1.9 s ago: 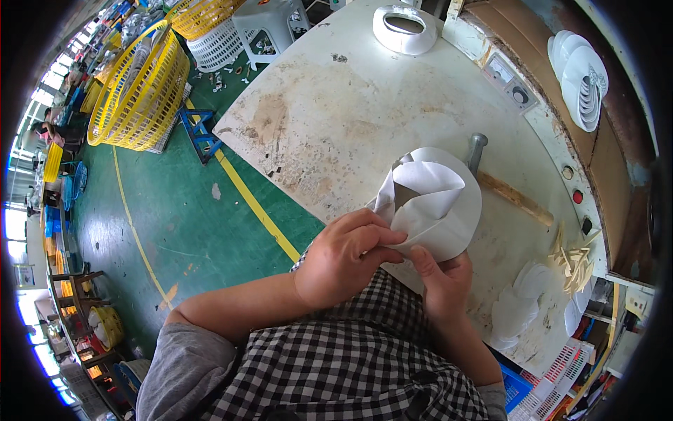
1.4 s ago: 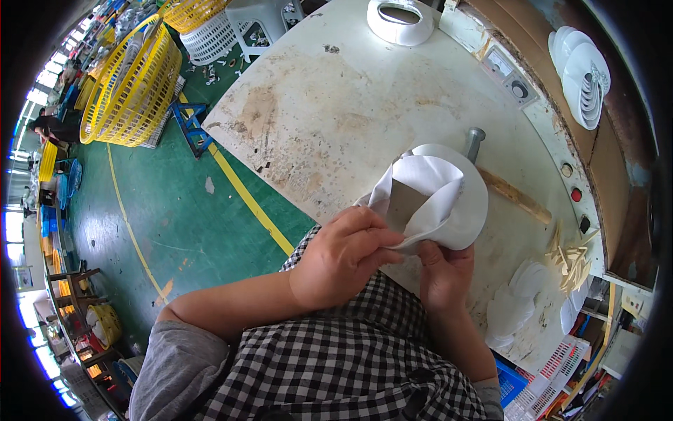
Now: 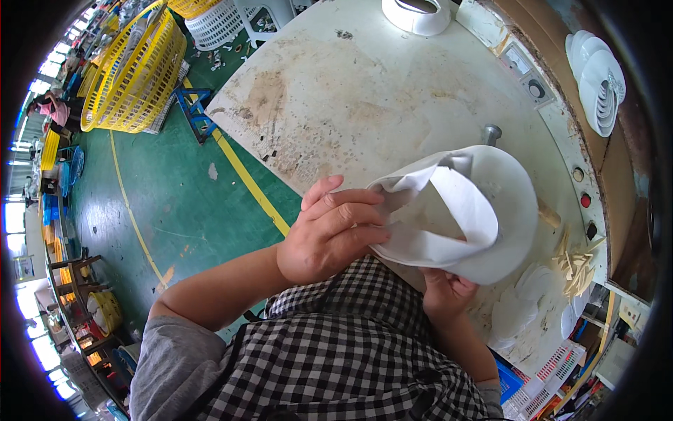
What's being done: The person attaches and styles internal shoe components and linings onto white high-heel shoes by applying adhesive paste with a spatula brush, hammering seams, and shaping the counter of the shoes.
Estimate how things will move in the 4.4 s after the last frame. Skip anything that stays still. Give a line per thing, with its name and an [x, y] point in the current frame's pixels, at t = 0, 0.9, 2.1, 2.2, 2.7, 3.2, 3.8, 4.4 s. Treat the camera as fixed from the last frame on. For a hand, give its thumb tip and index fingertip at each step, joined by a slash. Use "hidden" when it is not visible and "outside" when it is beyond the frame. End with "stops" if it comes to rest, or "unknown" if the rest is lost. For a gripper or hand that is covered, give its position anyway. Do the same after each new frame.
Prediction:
white shoe upper with lining: [463, 214] [418, 150] [441, 228] [438, 231] [432, 229] [444, 188] [412, 203] [391, 191]
left hand: [370, 243]/[380, 231] [397, 238]/[388, 227] [447, 207]/[429, 204] [444, 210]/[426, 207] [435, 214]/[422, 211] [437, 245]/[455, 218] [396, 258]/[404, 237] [352, 243]/[369, 232]
right hand: [424, 266]/[433, 244] [416, 248]/[452, 204] [425, 251]/[435, 211] [424, 254]/[433, 212] [425, 253]/[428, 213] [448, 243]/[444, 206] [413, 254]/[410, 229] [398, 264]/[407, 254]

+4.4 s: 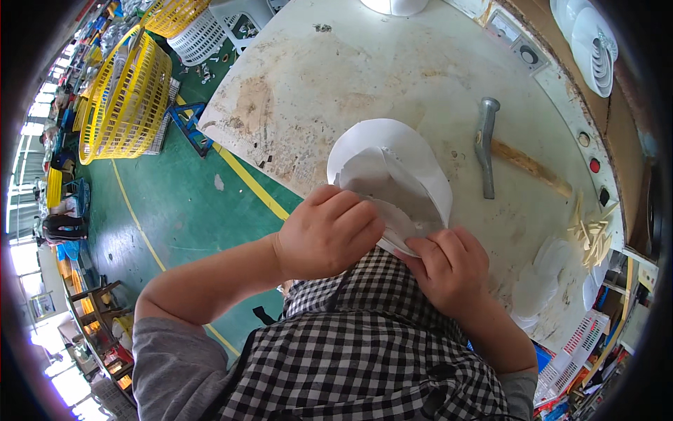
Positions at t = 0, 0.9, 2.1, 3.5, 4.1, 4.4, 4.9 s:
white shoe upper with lining: [391, 181] [397, 179] [434, 170] [466, 166] [417, 142] [400, 177] [393, 164]
left hand: [359, 240]/[374, 227] [369, 256]/[386, 244] [399, 125]/[428, 146] [382, 130]/[412, 140] [359, 207]/[397, 173] [345, 226]/[352, 211] [332, 213]/[358, 202]
right hand: [408, 254]/[416, 244] [409, 264]/[417, 251] [413, 183]/[415, 166] [410, 223]/[427, 182] [395, 217]/[400, 195] [389, 229]/[392, 207] [380, 209]/[383, 191]

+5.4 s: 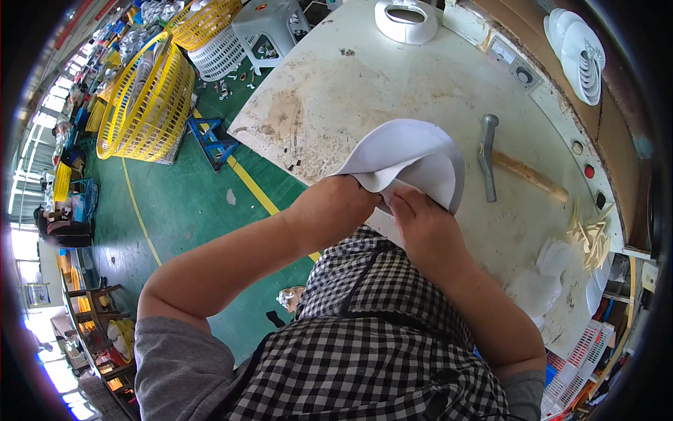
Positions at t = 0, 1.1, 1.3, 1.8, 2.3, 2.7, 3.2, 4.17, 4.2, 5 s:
white shoe upper with lining: [405, 163] [401, 203] [428, 187] [423, 196] [427, 193] [434, 186] [432, 183] [423, 199] stops
left hand: [356, 208]/[367, 197] [369, 226]/[387, 209] [366, 229]/[380, 214] [368, 235]/[383, 208] [375, 229]/[397, 206] [384, 216]/[402, 198] [393, 216]/[406, 193] [383, 230]/[392, 219] [382, 232]/[391, 220] [401, 249]/[417, 221]
right hand: [399, 220]/[398, 201] [396, 251]/[393, 243] [407, 237]/[403, 221] [424, 235]/[421, 205] [423, 239]/[422, 208] [421, 228]/[421, 212] [424, 212]/[425, 203] [424, 237]/[421, 217] [423, 239]/[421, 217] [430, 257]/[426, 237]

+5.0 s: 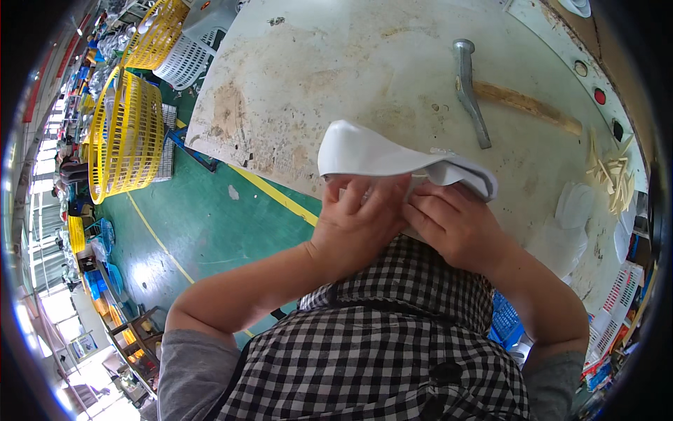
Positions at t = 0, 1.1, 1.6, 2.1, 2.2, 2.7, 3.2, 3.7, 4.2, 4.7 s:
white shoe upper with lining: [402, 163] [413, 168] [397, 168] [375, 165] [376, 162] [384, 158] [384, 164] [386, 170] [398, 174] [402, 174]
left hand: [390, 221]/[399, 187] [375, 231]/[396, 207] [372, 237]/[386, 212] [377, 211]/[369, 155] [375, 208]/[371, 151] [361, 210]/[376, 184] [362, 222]/[379, 188] [341, 249]/[350, 230] [346, 167]/[348, 140] [355, 199]/[340, 186]
right hand: [422, 227]/[412, 204] [422, 231]/[426, 208] [432, 220]/[422, 194] [387, 169]/[380, 159] [390, 165]/[385, 151] [411, 195]/[399, 178] [419, 198]/[403, 181] [425, 212]/[403, 186] [444, 186]/[432, 132] [462, 148]/[456, 110]

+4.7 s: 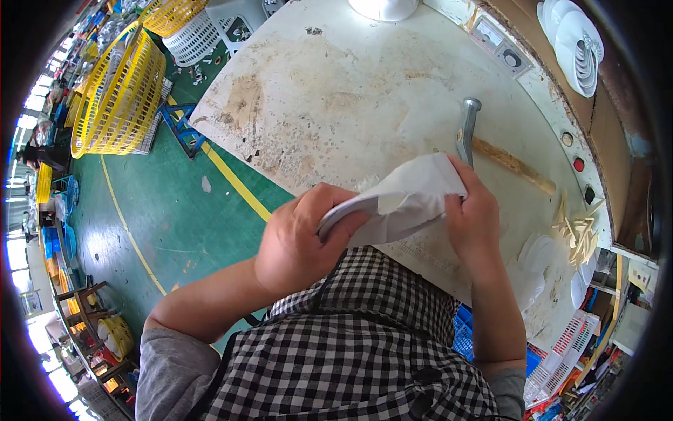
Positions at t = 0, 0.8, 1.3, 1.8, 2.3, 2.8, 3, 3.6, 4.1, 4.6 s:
white shoe upper with lining: [397, 202] [390, 180] [392, 176] [382, 171] [375, 171] [364, 213] [372, 182] [359, 175] [375, 172] [372, 161]
left hand: [357, 216]/[347, 202] [376, 227]/[382, 205] [385, 215]/[396, 190] [376, 213]/[384, 199] [373, 216]/[388, 204] [375, 225]/[397, 195] [368, 224]/[384, 200] [374, 230]/[388, 204] [352, 213]/[359, 183] [368, 204]/[367, 170]
right hand: [451, 190]/[452, 157] [429, 186]/[432, 161] [427, 194]/[429, 168] [422, 190]/[427, 164] [422, 196]/[426, 165] [416, 212]/[419, 175] [419, 197]/[426, 162] [387, 232]/[388, 219] [406, 211]/[405, 190] [394, 189]/[394, 174]

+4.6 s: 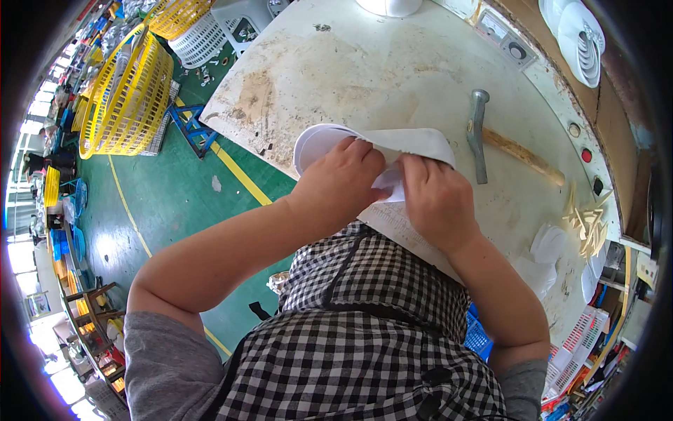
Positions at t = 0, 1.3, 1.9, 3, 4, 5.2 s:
white shoe upper with lining: [384, 153] [384, 151] [385, 164] [365, 161] [380, 170] [371, 172]
left hand: [381, 196]/[379, 162] [388, 186]/[398, 171] [375, 204]/[388, 181] [334, 208]/[356, 183] [359, 201]/[370, 174] [320, 204]/[343, 191]
right hand: [406, 180]/[406, 165] [422, 185]/[417, 166] [421, 199]/[415, 177] [385, 206]/[384, 180] [391, 200]/[388, 182] [380, 220]/[369, 190]

